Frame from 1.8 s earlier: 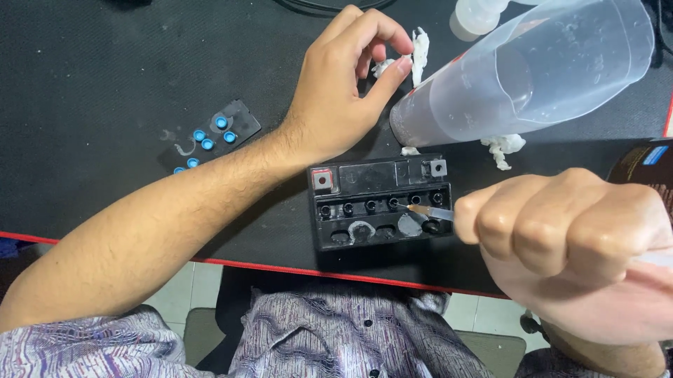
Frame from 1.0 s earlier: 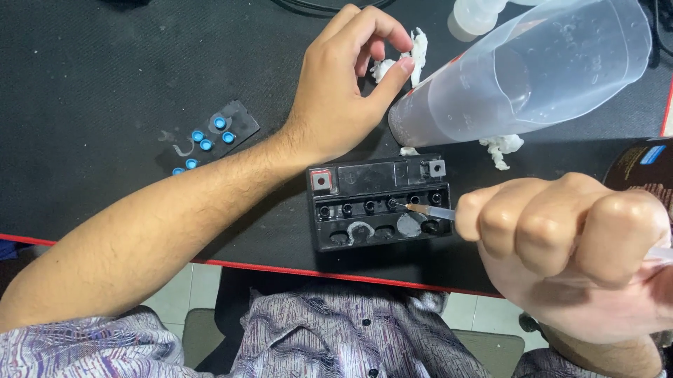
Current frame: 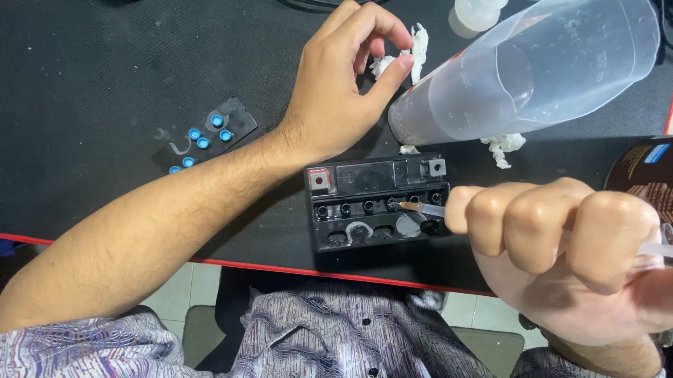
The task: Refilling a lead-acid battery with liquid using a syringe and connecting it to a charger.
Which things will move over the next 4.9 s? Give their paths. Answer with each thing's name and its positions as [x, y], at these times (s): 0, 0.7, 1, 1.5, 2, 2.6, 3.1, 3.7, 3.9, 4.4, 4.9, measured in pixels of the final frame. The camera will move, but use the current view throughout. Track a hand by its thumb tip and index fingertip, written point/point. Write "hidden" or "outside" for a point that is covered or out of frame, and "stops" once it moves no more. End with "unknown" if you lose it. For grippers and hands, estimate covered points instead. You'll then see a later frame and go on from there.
clear plastic syringe: [545, 230] [517, 210] [511, 214] [550, 210] [545, 214] [542, 223] [549, 221] [553, 223] [542, 216] [526, 209] [533, 211]
right hand: outside/[588, 276] [623, 225]/[566, 259] [567, 248]/[565, 268] [662, 244]/[610, 274] [663, 240]/[619, 266] [653, 239]/[620, 274] outside/[630, 269] outside/[634, 268] [663, 241]/[622, 270] [582, 238]/[593, 260] [614, 266]/[595, 265]

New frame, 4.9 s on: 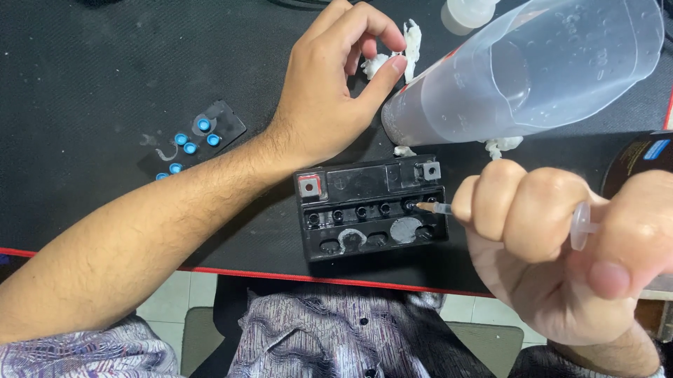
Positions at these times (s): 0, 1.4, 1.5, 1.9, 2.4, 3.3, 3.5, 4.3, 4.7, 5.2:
clear plastic syringe: [531, 220] [510, 235] [510, 235] [520, 236] [524, 235] [563, 223] [545, 238] [553, 258] [485, 283] [479, 266]
left hand: [398, 59]/[398, 53] [397, 59]/[397, 53] [397, 59]/[397, 53] [397, 59]/[398, 53] [396, 59]/[396, 53] [397, 61]/[397, 56] [396, 62]/[395, 55] [397, 55]/[394, 46] [396, 55]/[393, 44] [394, 55]/[390, 42]
right hand: [618, 282]/[597, 278] [638, 266]/[603, 312] [637, 267]/[603, 313] [616, 275]/[612, 311] [626, 283]/[613, 310] [665, 278]/[629, 291] [667, 278]/[619, 308] outside/[623, 312] [608, 300]/[566, 322] [597, 283]/[562, 316]

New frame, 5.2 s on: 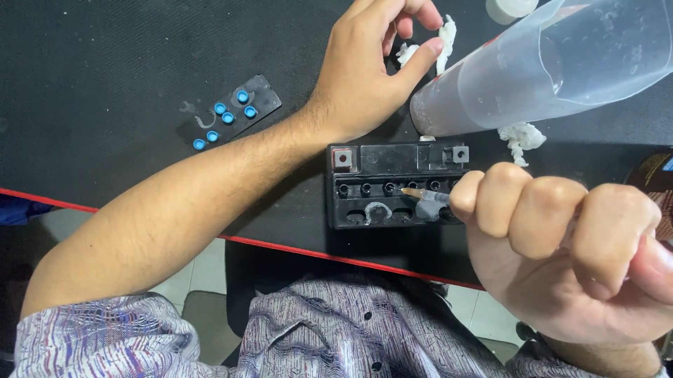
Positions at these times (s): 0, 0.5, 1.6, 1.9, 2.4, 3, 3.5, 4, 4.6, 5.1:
clear plastic syringe: [526, 217] [603, 223] outside hidden outside [639, 135] [584, 142] [596, 153] stops
small blue rubber cap: [199, 144] [199, 144] [199, 144] [199, 144] [199, 144] [199, 144] [199, 144] [196, 144] [262, 185] [328, 194]
left hand: [436, 44]/[434, 30] [418, 14]/[399, 14] [414, 48]/[420, 40] [412, 51]/[416, 42] [408, 49]/[412, 39] outside [220, 157]/[184, 91] [197, 143]/[187, 141] [266, 183]/[252, 187] [331, 191]/[322, 198]
right hand: [636, 243]/[594, 283] outside/[658, 280] outside unknown

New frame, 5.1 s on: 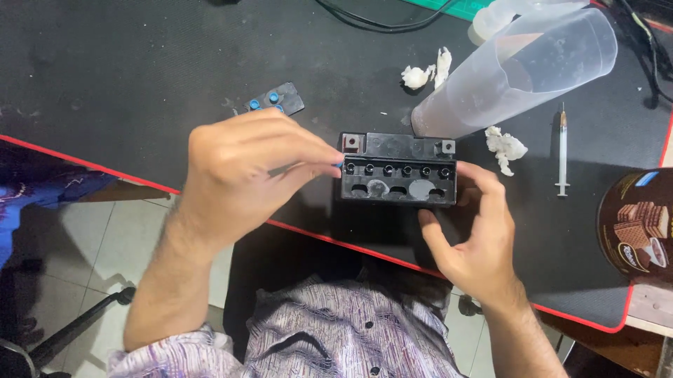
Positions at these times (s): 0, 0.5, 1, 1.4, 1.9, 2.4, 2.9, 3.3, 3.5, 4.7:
small blue rubber cap: [341, 165] [362, 176] [352, 175] hidden hidden hidden [353, 169] stops
left hand: [343, 161]/[336, 163] [360, 169]/[356, 159] [343, 159]/[352, 162] [338, 157]/[345, 162] [328, 152]/[344, 166] [323, 163]/[331, 171] [250, 135]/[267, 123] [246, 128]/[242, 117] [253, 127]/[252, 126] [355, 155]/[361, 166]
right hand: [430, 214]/[461, 169] [410, 191]/[412, 187] [360, 172]/[368, 174] [365, 162]/[368, 175] [372, 165]/[369, 177] [360, 159]/[361, 163] [393, 180]/[368, 168] [457, 179]/[430, 174] [451, 182]/[423, 180] [379, 165]/[379, 165]

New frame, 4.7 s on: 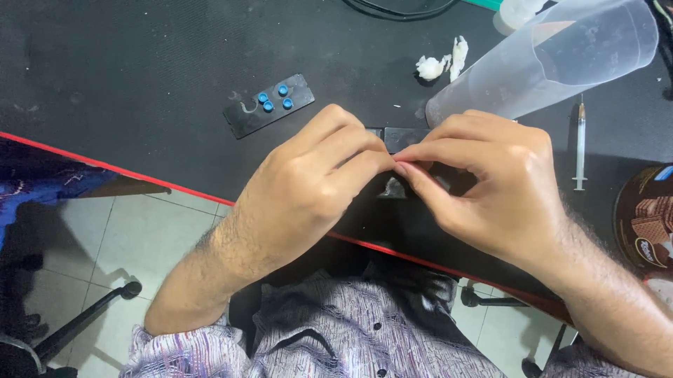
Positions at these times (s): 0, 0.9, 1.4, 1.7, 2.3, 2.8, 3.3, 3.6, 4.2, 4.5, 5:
small blue rubber cap: [268, 106] [268, 106] [313, 125] [347, 140] [415, 169] [413, 166] [411, 164] stops
left hand: [373, 148]/[380, 160] [343, 167]/[362, 147] [263, 114]/[273, 95] [282, 103]/[274, 101] [403, 168]/[406, 171] [385, 159]/[406, 166] [388, 165]/[399, 176] [395, 168]/[400, 182] [350, 170]/[378, 149] [247, 109]/[245, 93] [269, 99]/[264, 99]
right hand: [396, 158]/[396, 158] [411, 168]/[397, 166] [427, 172]/[399, 160] [442, 157]/[419, 158] [415, 165]/[419, 163] [415, 164]/[417, 161] [415, 166]/[412, 159] [428, 169]/[416, 165] [434, 176]/[420, 162] [460, 160]/[450, 159] [464, 153]/[455, 158]

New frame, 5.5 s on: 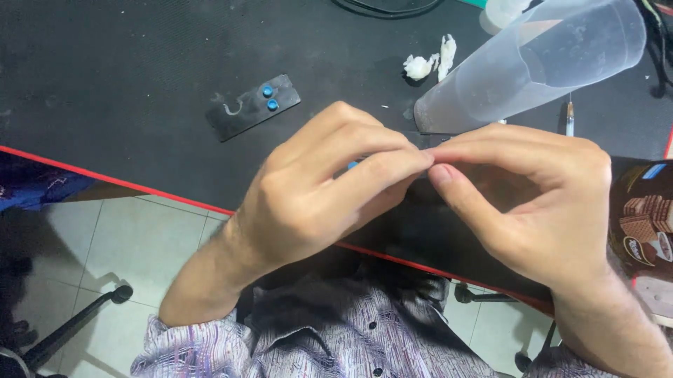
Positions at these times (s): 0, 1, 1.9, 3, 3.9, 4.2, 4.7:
small blue rubber cap: [267, 91] [267, 91] [267, 91] [269, 91] hidden hidden [436, 168]
left hand: [414, 162]/[421, 156] [387, 164]/[405, 159] [383, 168]/[395, 160] [262, 89]/[260, 86] [423, 150]/[422, 175] [414, 150]/[416, 179] [426, 179]/[415, 184]
right hand: [430, 161]/[428, 162] [417, 169]/[418, 165] [416, 176]/[418, 175] [465, 161]/[451, 155] [452, 167]/[447, 171] [459, 172]/[445, 167] [447, 185]/[455, 196]

